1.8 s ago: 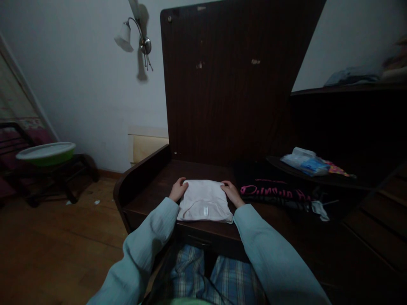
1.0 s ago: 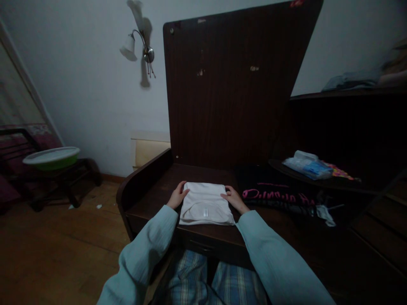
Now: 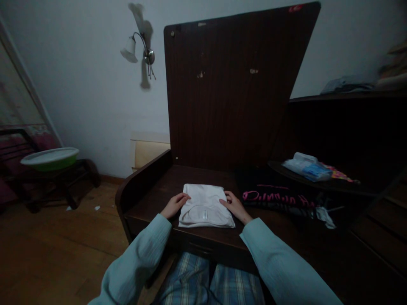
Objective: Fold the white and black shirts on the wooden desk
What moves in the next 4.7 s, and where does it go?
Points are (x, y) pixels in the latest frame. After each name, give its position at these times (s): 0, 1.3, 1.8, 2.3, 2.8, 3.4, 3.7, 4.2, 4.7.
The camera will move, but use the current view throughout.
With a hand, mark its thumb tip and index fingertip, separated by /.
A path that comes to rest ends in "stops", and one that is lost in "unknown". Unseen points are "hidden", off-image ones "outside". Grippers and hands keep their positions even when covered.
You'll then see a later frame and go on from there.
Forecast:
white shirt: (205, 206) (208, 205) (200, 189) (198, 187) (200, 189) (204, 204) stops
left hand: (188, 199)/(190, 200) (195, 191)/(198, 184) (191, 196)/(185, 199) (182, 185)/(177, 190) (183, 188)/(181, 194) (186, 207)/(184, 193) (186, 212)/(189, 199) (189, 206)/(186, 193) (189, 208)/(185, 192)
right hand: (221, 201)/(222, 195) (199, 232)/(194, 218) (229, 199)/(223, 192) (212, 196)/(214, 197) (219, 195)/(218, 191) (221, 202)/(221, 198) (225, 202)/(226, 198) (221, 198)/(218, 194) (224, 205)/(224, 201)

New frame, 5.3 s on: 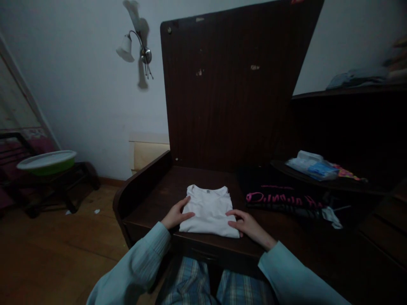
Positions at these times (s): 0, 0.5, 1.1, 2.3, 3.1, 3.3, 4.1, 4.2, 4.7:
left hand: (192, 212)/(189, 195) (191, 191)/(192, 184) (186, 188)/(188, 182) (188, 187)/(189, 188) (203, 203)/(206, 201) (202, 203)/(203, 195) (185, 216)/(183, 221) (185, 215)/(183, 219) (189, 222)/(186, 211)
right hand: (228, 220)/(227, 216) (225, 193)/(223, 192) (224, 192)/(222, 195) (225, 194)/(222, 189) (218, 187)/(216, 186) (215, 192)/(214, 185) (233, 224)/(236, 228) (234, 224)/(234, 227) (233, 229)/(232, 232)

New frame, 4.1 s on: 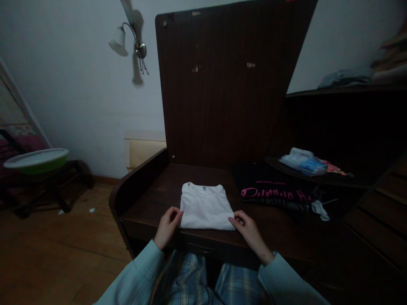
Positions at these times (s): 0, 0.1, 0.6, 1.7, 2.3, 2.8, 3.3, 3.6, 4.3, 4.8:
white shirt: (205, 207) (205, 208) (206, 207) (206, 208) (205, 208) (204, 213) (252, 171) (262, 175) (270, 177) (270, 177)
left hand: (182, 212)/(180, 217) (182, 211)/(180, 215) (186, 218)/(183, 208) (183, 213)/(180, 205) (190, 206)/(187, 195) (191, 210)/(190, 200) (237, 176)/(238, 162) (244, 179)/(241, 168) (191, 199)/(187, 189) unknown
right hand: (229, 218)/(231, 223) (229, 219)/(230, 222) (229, 224)/(227, 227) (230, 215)/(233, 219) (221, 207)/(221, 196) (220, 206)/(215, 196) (272, 168)/(266, 160) (280, 174)/(279, 168) (206, 204)/(208, 194) (206, 204)/(208, 194)

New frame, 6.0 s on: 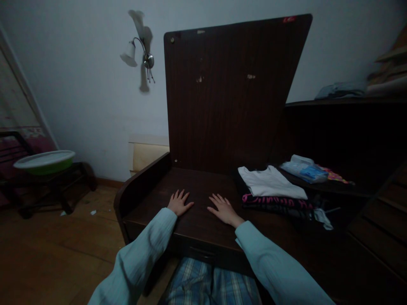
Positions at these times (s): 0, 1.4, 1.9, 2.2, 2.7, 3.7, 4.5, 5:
white shirt: (271, 183) (270, 180) (227, 173) (208, 206) (210, 206) stops
left hand: (193, 202)/(189, 193) (183, 197)/(184, 193) (190, 195)/(192, 193) (189, 193)/(188, 188) (198, 200)/(197, 190) (197, 190)/(204, 192) (210, 208)/(212, 206) (202, 204)/(202, 200)
right hand: (208, 208)/(209, 198) (255, 190)/(255, 185) (218, 176)/(218, 179) (213, 197)/(214, 189) (217, 199)/(219, 194) (227, 193)/(228, 195) (221, 201)/(218, 199) (221, 205)/(216, 205)

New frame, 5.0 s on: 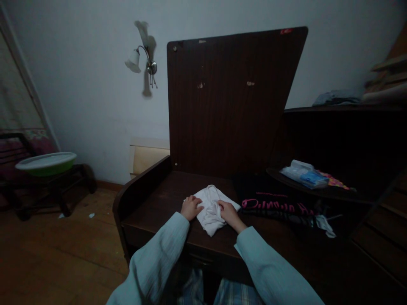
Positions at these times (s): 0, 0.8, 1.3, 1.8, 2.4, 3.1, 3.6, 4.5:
white shirt: (212, 208) (200, 194) (196, 200) (206, 206) (210, 211) (213, 212) (208, 213) (202, 189)
right hand: (220, 209)/(215, 208) (236, 195)/(233, 194) (228, 197)/(222, 193) (261, 187)/(254, 180) (266, 192)/(260, 188) (275, 192)/(272, 187) (253, 200)/(252, 201) (269, 172)/(267, 174)

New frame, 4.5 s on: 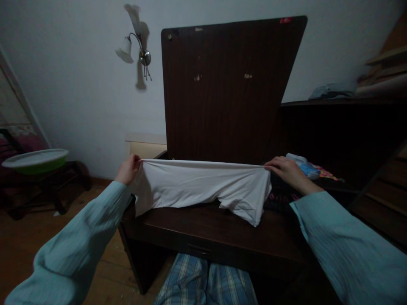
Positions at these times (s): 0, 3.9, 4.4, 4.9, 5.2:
white shirt: (200, 184) (181, 166) stops
black shirt with pink lettering: (277, 195) (215, 203) (216, 210) (200, 209) (203, 212)
left hand: (141, 162)/(140, 161) (202, 211)/(202, 198) (200, 203)/(200, 203) (165, 190)/(163, 188) (187, 203)/(186, 198)
right hand: (265, 166)/(264, 168) (230, 174)/(224, 177) (222, 186)/(222, 185) (243, 183)/(244, 183) (216, 196)/(215, 193)

